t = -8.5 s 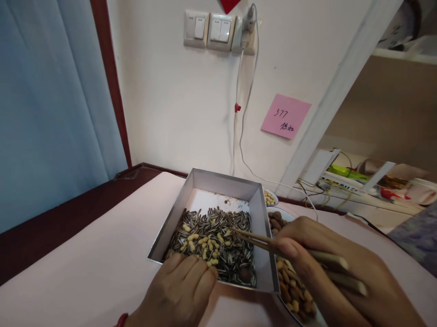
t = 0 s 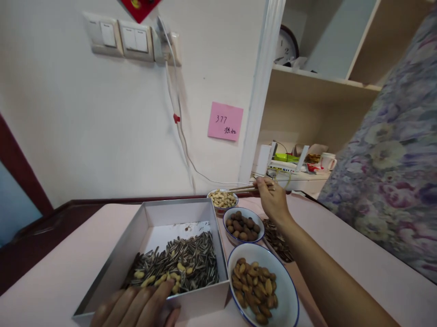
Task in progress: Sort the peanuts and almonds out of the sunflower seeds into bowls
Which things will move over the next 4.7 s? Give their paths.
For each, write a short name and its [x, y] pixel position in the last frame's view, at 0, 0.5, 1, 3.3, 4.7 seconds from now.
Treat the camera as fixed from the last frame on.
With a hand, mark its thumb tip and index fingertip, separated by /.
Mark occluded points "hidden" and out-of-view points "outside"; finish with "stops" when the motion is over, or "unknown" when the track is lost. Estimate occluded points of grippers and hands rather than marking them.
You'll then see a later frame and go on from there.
pair of wooden chopsticks: [249, 186] [298, 216] [251, 284] [330, 228] [245, 261]
square silver box of seeds: hidden [166, 263] [162, 272] [167, 264] [169, 268]
right hand: [257, 178]/[254, 178] [333, 199]/[302, 209] [246, 269]/[249, 302] [326, 216]/[313, 222] [239, 249]/[249, 277]

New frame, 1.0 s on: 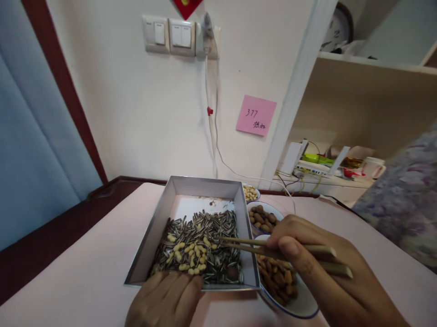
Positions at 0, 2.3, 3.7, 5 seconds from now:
pair of wooden chopsticks: [283, 253] [373, 222] [274, 238] hidden
left hand: [194, 294]/[199, 286] [196, 264]/[204, 251] [199, 269]/[205, 253] [198, 265]/[204, 252]
right hand: [281, 239]/[279, 267] [370, 210]/[352, 215] [270, 227]/[277, 252] unknown

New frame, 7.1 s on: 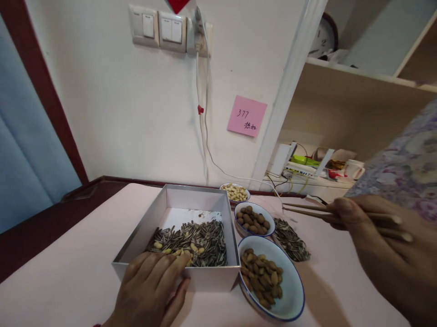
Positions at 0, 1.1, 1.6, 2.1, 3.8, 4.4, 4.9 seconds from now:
pair of wooden chopsticks: [343, 217] [240, 245] [261, 238] [342, 213] [340, 215] [234, 241] [264, 235]
right hand: [341, 207]/[332, 216] [238, 235]/[243, 258] [269, 227]/[264, 248] [343, 199]/[331, 212] [336, 210]/[321, 213] [234, 234]/[233, 251] [267, 229]/[261, 243]

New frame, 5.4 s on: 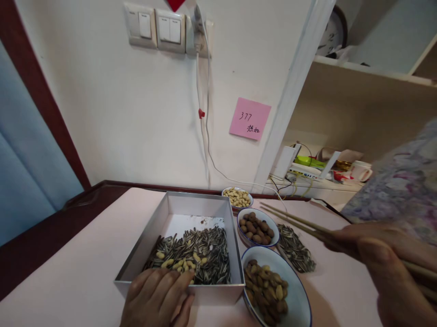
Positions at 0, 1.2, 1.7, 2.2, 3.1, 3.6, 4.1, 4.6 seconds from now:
pair of wooden chopsticks: hidden [254, 262] [255, 265] [256, 267] [258, 257] [280, 257] [305, 256] [246, 262]

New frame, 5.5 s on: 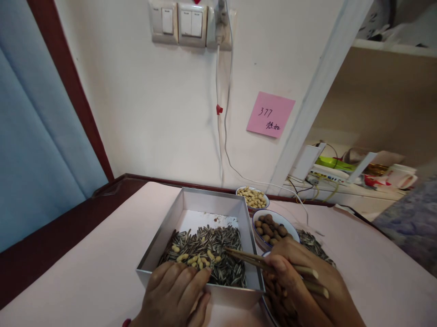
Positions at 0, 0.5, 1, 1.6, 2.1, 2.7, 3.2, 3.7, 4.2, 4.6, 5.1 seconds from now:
pair of wooden chopsticks: [273, 266] [305, 267] [345, 268] [265, 257] [269, 256] [280, 263] [291, 269] [269, 265] [295, 269] [289, 270] [282, 271]

